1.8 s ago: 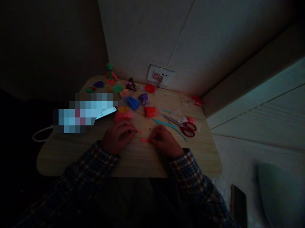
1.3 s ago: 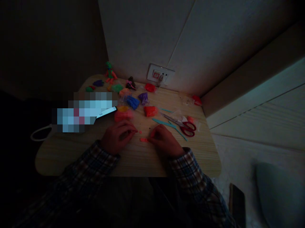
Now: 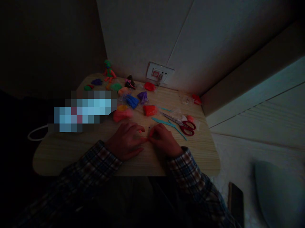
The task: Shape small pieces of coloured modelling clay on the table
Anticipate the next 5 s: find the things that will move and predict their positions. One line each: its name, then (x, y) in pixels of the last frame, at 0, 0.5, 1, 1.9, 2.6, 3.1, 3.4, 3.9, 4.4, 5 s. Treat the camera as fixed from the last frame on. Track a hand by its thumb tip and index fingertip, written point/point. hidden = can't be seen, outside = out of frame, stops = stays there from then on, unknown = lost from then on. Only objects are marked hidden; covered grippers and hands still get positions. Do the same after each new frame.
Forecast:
left hand: (142, 146)/(146, 140) (134, 132)/(137, 129) (139, 133)/(140, 132) (141, 131)/(140, 132) (141, 130)/(141, 129) (141, 129)/(140, 130) (139, 130)/(138, 132) (143, 140)/(142, 142) (141, 135)/(141, 136) (142, 136)/(142, 135)
right hand: (149, 139)/(150, 137) (149, 136)/(152, 137) (153, 140)/(154, 140) (149, 135)/(148, 135) (149, 136)/(150, 136) (145, 134)/(145, 134) (149, 131)/(148, 130) (143, 142)/(145, 143) (147, 132)/(148, 134) (147, 132)/(146, 133)

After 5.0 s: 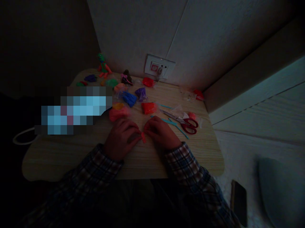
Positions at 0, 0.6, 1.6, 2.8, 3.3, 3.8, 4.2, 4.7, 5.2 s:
left hand: (140, 136)/(141, 134) (141, 133)/(140, 133) (142, 133)/(139, 134) (133, 141)/(142, 141) (138, 141)/(144, 141) (138, 143)/(144, 142) (133, 140)/(142, 138) (137, 132)/(137, 134) (141, 134)/(141, 134)
right hand: (146, 132)/(144, 132) (144, 132)/(143, 132) (158, 152)/(147, 145) (157, 155)/(146, 143) (157, 154)/(146, 143) (156, 153)/(145, 142) (156, 153)/(145, 140) (146, 135)/(144, 132) (145, 132)/(144, 132)

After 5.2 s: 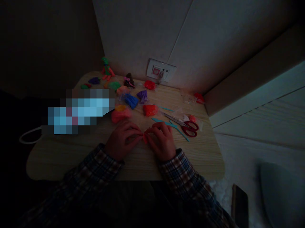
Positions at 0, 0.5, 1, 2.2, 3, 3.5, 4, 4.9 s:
small orange clay strip: (145, 138) (144, 139) (145, 137) (143, 136) (142, 135) (141, 134) (138, 137) (140, 137)

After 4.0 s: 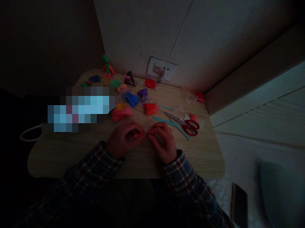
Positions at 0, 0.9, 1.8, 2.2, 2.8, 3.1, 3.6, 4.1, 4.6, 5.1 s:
small orange clay strip: (139, 136) (141, 136) (143, 136) (143, 136) (145, 138) (145, 139) (144, 139) (145, 140) (149, 139) (148, 136)
right hand: (148, 135)/(147, 137) (146, 136)/(146, 136) (148, 134)/(148, 136) (147, 134)/(146, 135) (148, 134)/(148, 134) (150, 135)/(148, 135) (148, 134)/(147, 135) (147, 135)/(149, 137) (147, 137)/(146, 137) (145, 141)/(147, 137)

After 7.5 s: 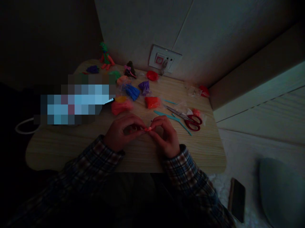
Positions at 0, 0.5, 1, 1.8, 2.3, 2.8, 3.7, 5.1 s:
left hand: (147, 130)/(145, 130) (147, 131)/(146, 131) (146, 130)/(145, 130) (148, 131)/(147, 130) (147, 133)/(147, 130) (148, 133)/(147, 131) (150, 133)/(148, 136) (148, 133)/(143, 134)

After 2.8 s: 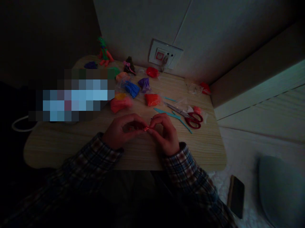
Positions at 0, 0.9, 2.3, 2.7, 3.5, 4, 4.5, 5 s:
small orange clay strip: (147, 128) (147, 130) (144, 130) (141, 132) (143, 132) (145, 132) (144, 131) (146, 127)
left hand: (147, 131)/(146, 129) (149, 131)/(147, 133) (147, 130)/(142, 132) (145, 132)/(138, 134) (144, 132)/(140, 134) (145, 132)/(140, 134) (146, 130)/(140, 133) (146, 131)/(142, 124)
right hand: (147, 128)/(150, 130) (146, 133)/(146, 127) (143, 131)/(145, 129) (140, 134)/(141, 129) (142, 132)/(142, 131) (141, 132)/(142, 131) (141, 133)/(141, 131) (144, 130)/(144, 130)

